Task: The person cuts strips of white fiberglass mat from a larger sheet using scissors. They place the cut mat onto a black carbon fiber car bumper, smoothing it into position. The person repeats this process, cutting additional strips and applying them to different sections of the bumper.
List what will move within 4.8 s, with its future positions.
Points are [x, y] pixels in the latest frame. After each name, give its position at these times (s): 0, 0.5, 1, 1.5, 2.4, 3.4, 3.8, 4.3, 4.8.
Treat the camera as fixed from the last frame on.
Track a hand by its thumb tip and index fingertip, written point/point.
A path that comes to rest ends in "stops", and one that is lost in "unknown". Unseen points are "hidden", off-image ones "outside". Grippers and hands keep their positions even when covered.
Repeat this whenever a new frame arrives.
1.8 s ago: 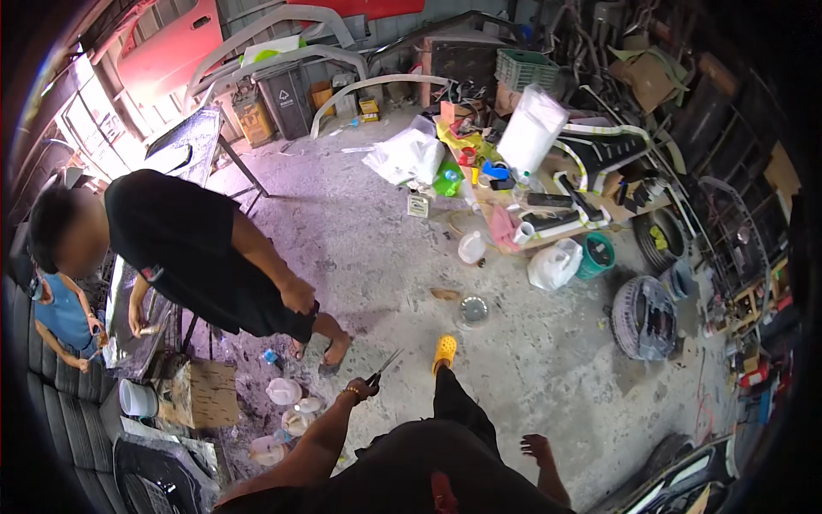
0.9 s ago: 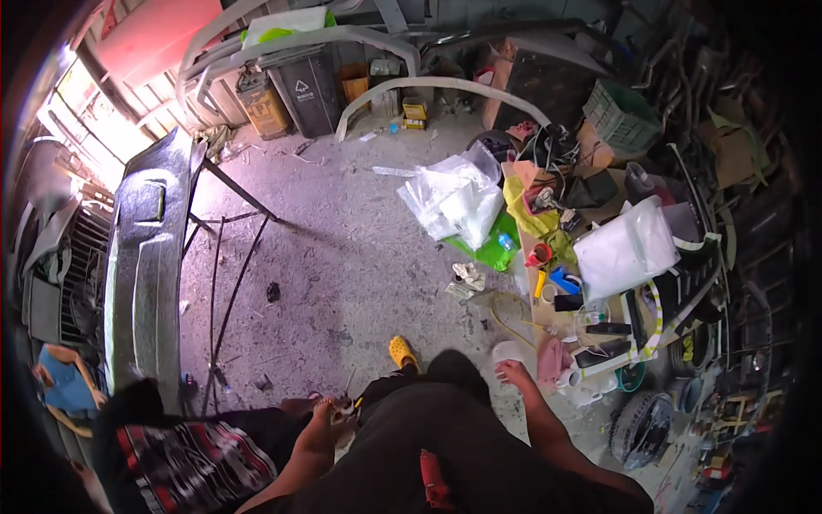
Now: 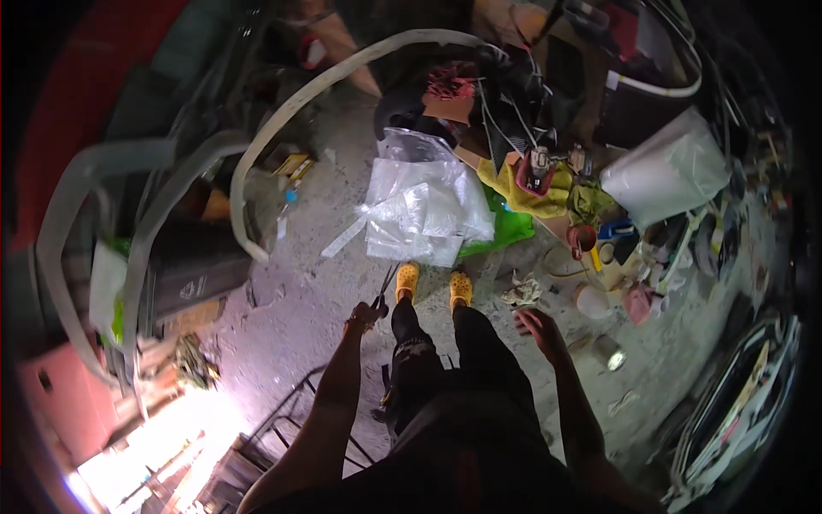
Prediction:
black-handled scissors: [383, 293] [413, 213] [404, 242] [401, 234] [410, 212] [442, 351] [494, 389] [532, 407] [614, 428]
white fiberglass mat piece: [430, 209] [430, 209] [430, 209] [430, 209] [423, 213] [489, 384] [533, 396] [570, 418] [631, 457]
left hand: [384, 309]/[371, 320] [410, 222]/[399, 225] [391, 247]/[389, 252] [397, 241]/[384, 246] [401, 220]/[397, 224] [432, 352]/[430, 351] [487, 392]/[483, 394] [527, 409]/[524, 409] [609, 429]/[606, 428]
right hand: [524, 316]/[517, 315] [442, 457]/[444, 460] [434, 427]/[429, 426] [408, 450]/[403, 449] [362, 434]/[357, 433] [397, 435]/[391, 430] [440, 461]/[440, 453] [578, 422]/[576, 416] [630, 481]/[633, 484]

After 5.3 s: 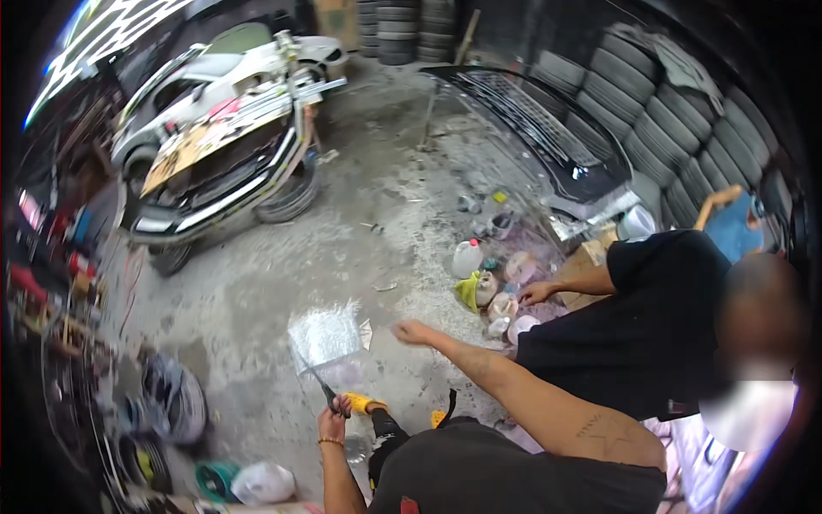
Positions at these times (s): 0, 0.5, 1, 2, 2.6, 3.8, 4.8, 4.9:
black-handled scissors: [325, 389] [268, 310] [256, 234] [273, 192] [274, 174] [311, 147] [321, 137] [322, 139]
white fiberglass mat piece: [326, 339] [288, 277] [275, 206] [307, 154] [338, 140] [369, 153] stops
left hand: [333, 401]/[340, 397] [267, 320]/[275, 321] [253, 242]/[259, 245] [265, 193]/[267, 200] [262, 171]/[267, 174] [304, 150]/[303, 147] [313, 140]/[312, 138] [313, 142]/[313, 140]
right hand: [395, 334]/[398, 331] [435, 403]/[435, 412] [346, 261]/[348, 268] [314, 154]/[320, 157] [325, 142]/[331, 148] [361, 160]/[367, 168] [361, 159]/[367, 161] [357, 157]/[364, 160]

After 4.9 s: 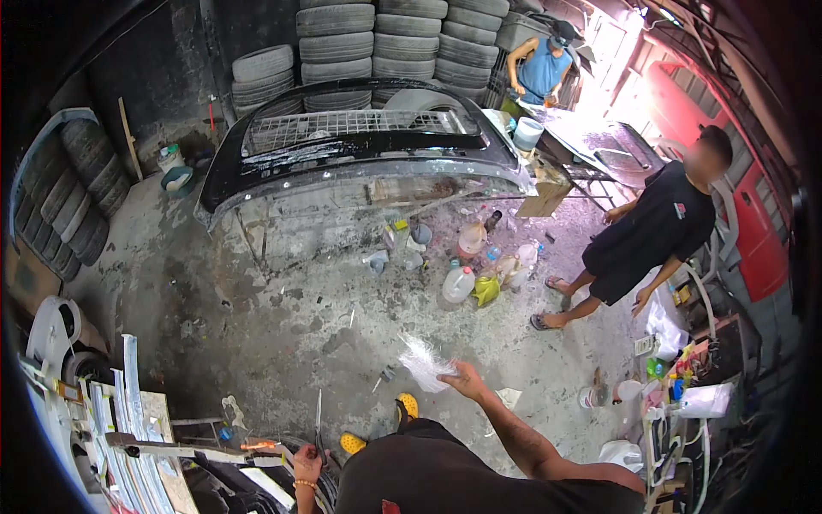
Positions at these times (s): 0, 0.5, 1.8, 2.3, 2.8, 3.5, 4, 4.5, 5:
black-handled scissors: [319, 437] [327, 430] outside outside outside outside stops
white fiberglass mat piece: [425, 365] [428, 367] [514, 438] [540, 444] [535, 443] stops
left hand: [327, 453]/[316, 452] [330, 449]/[325, 448] outside outside outside outside stops
right hand: [440, 377]/[444, 368] [452, 373]/[456, 370] [530, 443]/[536, 428] [551, 452]/[555, 440] [547, 447]/[547, 435] stops

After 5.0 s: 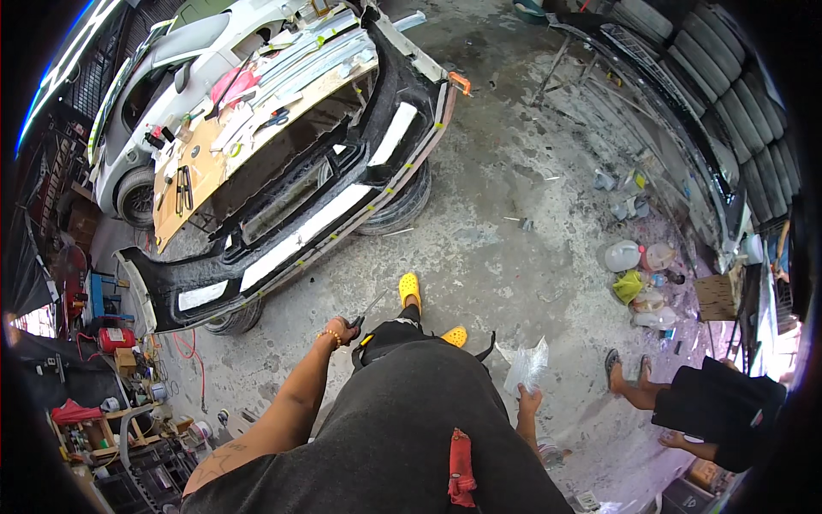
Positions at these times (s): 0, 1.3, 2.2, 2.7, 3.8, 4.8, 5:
black-handled scissors: [362, 317] [337, 281] [340, 255] [393, 154] [308, 253] [329, 212] [333, 216]
white fiberglass mat piece: [525, 366] [527, 324] [493, 220] [502, 260] [533, 196] [416, 225] [404, 222]
left hand: [357, 329]/[350, 336] [334, 291]/[327, 296] [338, 264]/[332, 273] [392, 159]/[382, 166] [309, 261]/[306, 271] [321, 221]/[323, 216] [320, 225]/[324, 218]
right hand: [520, 384]/[530, 382] [531, 339]/[549, 338] [499, 236]/[517, 237] [507, 282]/[525, 291] [537, 208]/[557, 213] [413, 234]/[423, 235] [400, 230]/[412, 234]

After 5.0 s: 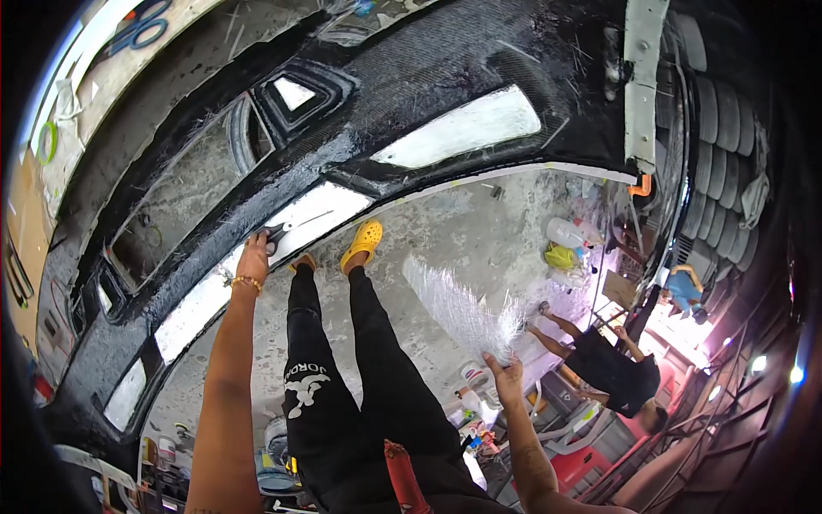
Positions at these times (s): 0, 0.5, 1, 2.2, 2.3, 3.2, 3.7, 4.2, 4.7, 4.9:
white fiberglass mat piece: [465, 312] [484, 364] [480, 197] [500, 157] [499, 153] [626, 247] [547, 254] [613, 311] [590, 345] [575, 346]
left hand: [264, 250]/[265, 231] [420, 323]/[457, 260] [440, 283]/[430, 273] [431, 187]/[406, 184] [441, 174]/[416, 171] [501, 292]/[492, 269] [378, 258]/[329, 212] [499, 268]/[491, 217] [619, 335]/[624, 326] [610, 348]/[611, 340]
right hand: [486, 357]/[491, 349] [509, 424]/[517, 405] [567, 276]/[559, 202] [544, 179]/[539, 175] [540, 183]/[535, 186] [673, 287]/[663, 280] [608, 373]/[584, 362] [630, 400]/[614, 390] [564, 359]/[554, 355] [543, 350]/[534, 346]

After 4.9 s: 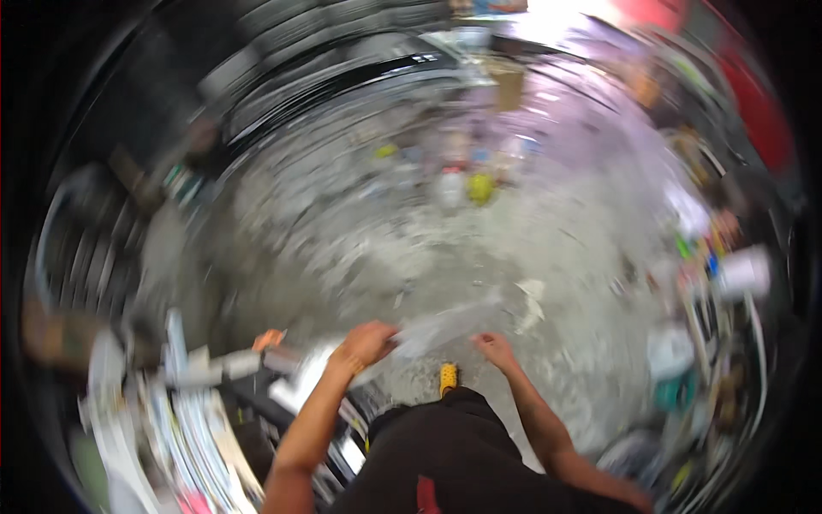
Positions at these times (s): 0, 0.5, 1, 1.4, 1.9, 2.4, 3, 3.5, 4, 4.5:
white fiberglass mat piece: [446, 328] [337, 316] [276, 349] [284, 365] [335, 423] [390, 503] outside outside outside outside
left hand: [396, 344]/[395, 334] [344, 306]/[337, 296] [264, 328]/[264, 332] [255, 347]/[267, 360] [338, 439]/[353, 445] outside outside outside outside outside
right hand: [471, 341]/[477, 338] [336, 276]/[350, 277] [256, 314]/[268, 300] [254, 344]/[266, 340] [323, 439]/[313, 425] outside/[385, 507] outside outside outside outside

